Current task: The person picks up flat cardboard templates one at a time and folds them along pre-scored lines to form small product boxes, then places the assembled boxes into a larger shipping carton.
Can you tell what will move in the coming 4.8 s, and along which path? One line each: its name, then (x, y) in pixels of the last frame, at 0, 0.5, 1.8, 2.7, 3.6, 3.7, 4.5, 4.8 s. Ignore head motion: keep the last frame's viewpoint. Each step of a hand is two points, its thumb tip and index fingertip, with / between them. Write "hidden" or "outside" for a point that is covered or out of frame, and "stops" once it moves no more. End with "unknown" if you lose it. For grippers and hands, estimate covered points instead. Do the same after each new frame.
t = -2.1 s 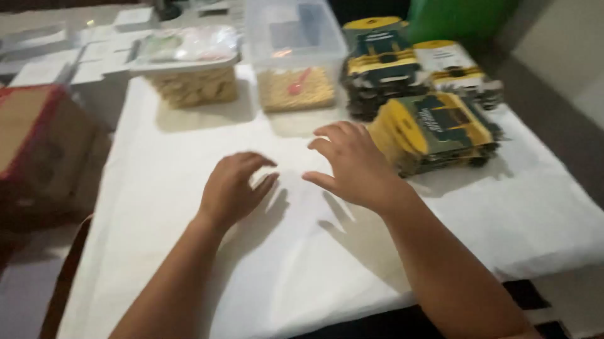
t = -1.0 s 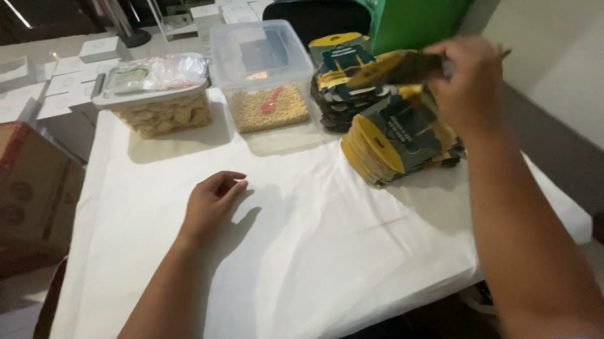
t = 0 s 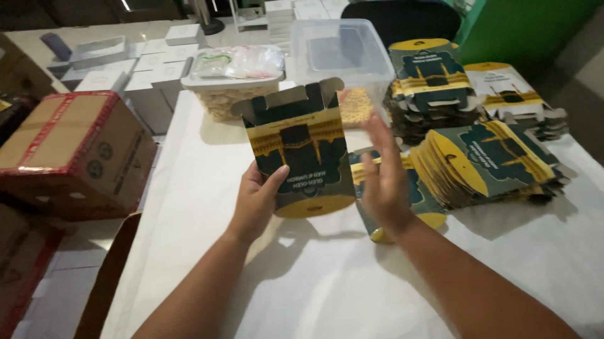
green and yellow cardboard box template: (300, 151) (296, 159) (308, 172) (299, 169) (306, 167) (306, 167) (320, 169) (325, 168)
left hand: (290, 166)/(291, 165) (309, 205)/(275, 143) (297, 194)/(301, 179) (303, 177)/(303, 154) (306, 194)/(309, 183) (304, 196)/(306, 189) (299, 193)/(288, 156) (319, 204)/(317, 177)
right hand: (368, 155)/(373, 119) (335, 156)/(308, 132) (322, 193)/(320, 171) (335, 191)/(347, 170) (318, 193)/(322, 180) (312, 195)/(311, 185) (332, 177)/(348, 154) (334, 177)/(336, 170)

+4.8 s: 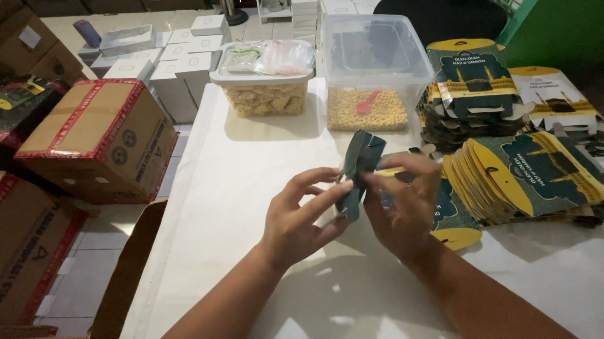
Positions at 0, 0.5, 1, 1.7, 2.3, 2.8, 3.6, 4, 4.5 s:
green and yellow cardboard box template: (359, 174) (339, 176) (335, 174) (327, 162) (345, 179) (347, 177) (342, 174) (340, 173) (330, 176)
left hand: (349, 210)/(351, 184) (338, 208)/(334, 192) (337, 207)/(331, 201) (335, 198)/(315, 175) (326, 190)/(321, 172) (337, 199)/(336, 174) (339, 192)/(337, 171) (334, 189)/(331, 162) (340, 198)/(338, 179)
right hand: (365, 182)/(368, 175) (348, 211)/(353, 209) (341, 212)/(340, 208) (341, 247)/(330, 192) (370, 192)/(363, 177) (344, 183)/(352, 184) (350, 181)/(353, 187) (360, 182)/(350, 159) (344, 189)/(342, 170)

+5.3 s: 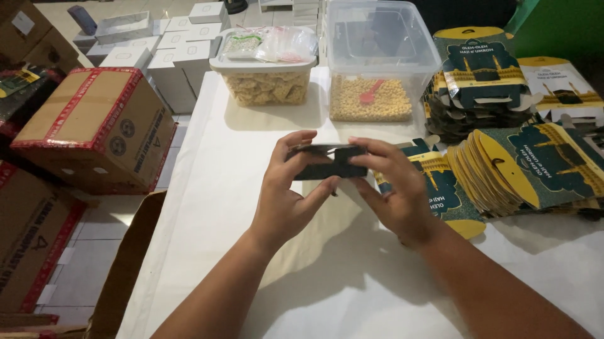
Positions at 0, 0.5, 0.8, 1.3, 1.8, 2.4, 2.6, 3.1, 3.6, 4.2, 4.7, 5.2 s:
green and yellow cardboard box template: (328, 163) (334, 156) (341, 162) (358, 184) (354, 175) (346, 166) (347, 147) (350, 178) (353, 182) (356, 150) (348, 148) (330, 167)
left hand: (339, 180)/(329, 166) (325, 168)/(295, 134) (335, 190)/(306, 134) (352, 227)/(348, 189) (347, 217)/(340, 184) (353, 204)/(335, 165) (354, 206)/(344, 146) (355, 219)/(330, 167) (350, 214)/(340, 183) (330, 169)/(309, 137) (323, 164)/(290, 130) (346, 218)/(316, 133)
right hand: (353, 178)/(352, 160) (354, 179)/(381, 143) (348, 234)/(355, 169) (424, 236)/(371, 167) (351, 192)/(367, 143) (356, 193)/(369, 138) (349, 185)/(382, 130) (348, 215)/(387, 137) (363, 211)/(366, 179) (360, 165)/(419, 121) (369, 157)/(395, 118) (368, 186)/(357, 133)

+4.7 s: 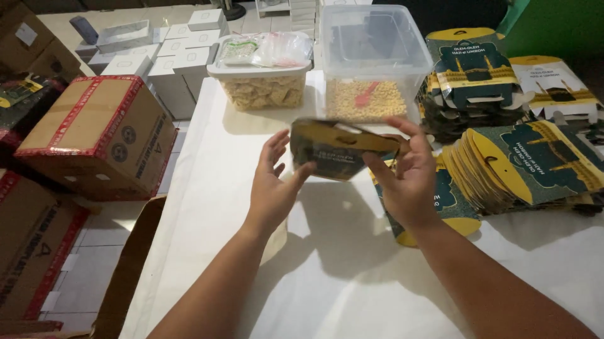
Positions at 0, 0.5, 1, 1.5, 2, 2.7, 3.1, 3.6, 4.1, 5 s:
green and yellow cardboard box template: (342, 149) (324, 168) (315, 167) (330, 175) (324, 177) (323, 176) (322, 181) (314, 186) (323, 183) (306, 160)
left hand: (317, 166)/(285, 133) (340, 218)/(309, 135) (323, 186)/(292, 127) (331, 201)/(314, 133) (299, 159)/(306, 134) (300, 163)/(304, 140) (301, 163)/(300, 168) (314, 166)/(297, 180) (290, 158)/(303, 179) (289, 185)/(270, 145)
right hand: (361, 158)/(386, 119) (361, 186)/(349, 134) (365, 156)/(361, 151) (372, 186)/(372, 152) (351, 172)/(350, 151) (346, 174)/(355, 152) (344, 181)/(357, 162) (302, 208)/(312, 162) (364, 166)/(362, 163) (326, 184)/(327, 170)

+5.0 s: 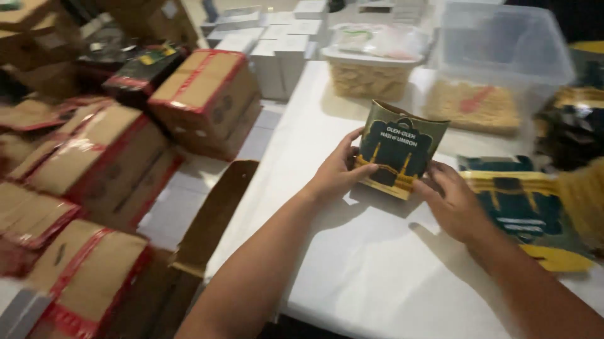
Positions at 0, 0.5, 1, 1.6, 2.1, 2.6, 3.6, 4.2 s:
green and yellow cardboard box template: (398, 151) (213, 153) hidden hidden hidden hidden hidden hidden
green and yellow cardboard box template: (517, 212) (517, 212) (517, 212) (512, 205) (522, 159) (435, 129) (458, 153) (468, 163)
left hand: (376, 170)/(366, 130) (189, 169)/(191, 162) (214, 125)/(217, 122) (431, 184)/(432, 165) (414, 148)/(415, 152) (412, 138)/(417, 146) (446, 205)/(437, 123) (444, 185)/(453, 164)
right hand: (414, 177)/(415, 166) (410, 203)/(409, 180) (404, 208)/(405, 176) (480, 247)/(515, 222) (543, 187)/(551, 185) (424, 184)/(447, 148) (469, 179)/(569, 134) (462, 184)/(467, 162)

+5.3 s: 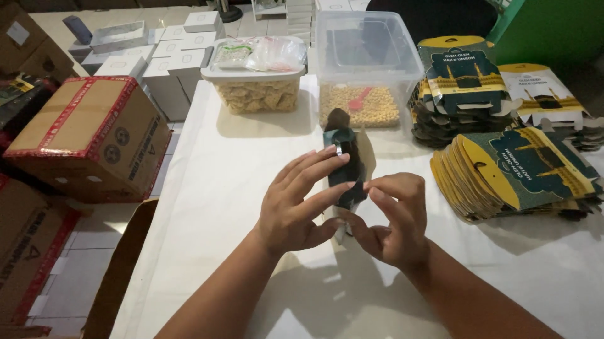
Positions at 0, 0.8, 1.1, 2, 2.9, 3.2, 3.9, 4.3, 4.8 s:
green and yellow cardboard box template: (344, 169) (347, 168) (332, 173) (357, 173) (344, 164) (343, 153) (347, 168) stops
left hand: (350, 219)/(357, 184) (348, 199)/(345, 192) (317, 190)/(285, 127) (362, 215)/(348, 185) (351, 203)/(341, 188) (335, 187)/(321, 158) (338, 187)/(346, 172) (346, 194)/(346, 169) (338, 187)/(339, 163)
right hand: (346, 214)/(371, 194) (349, 200)/(355, 191) (342, 202)/(370, 183) (362, 203)/(362, 184) (348, 208)/(350, 191) (338, 264)/(336, 194) (346, 186)/(351, 173) (349, 180)/(357, 185) (368, 173)/(351, 164)

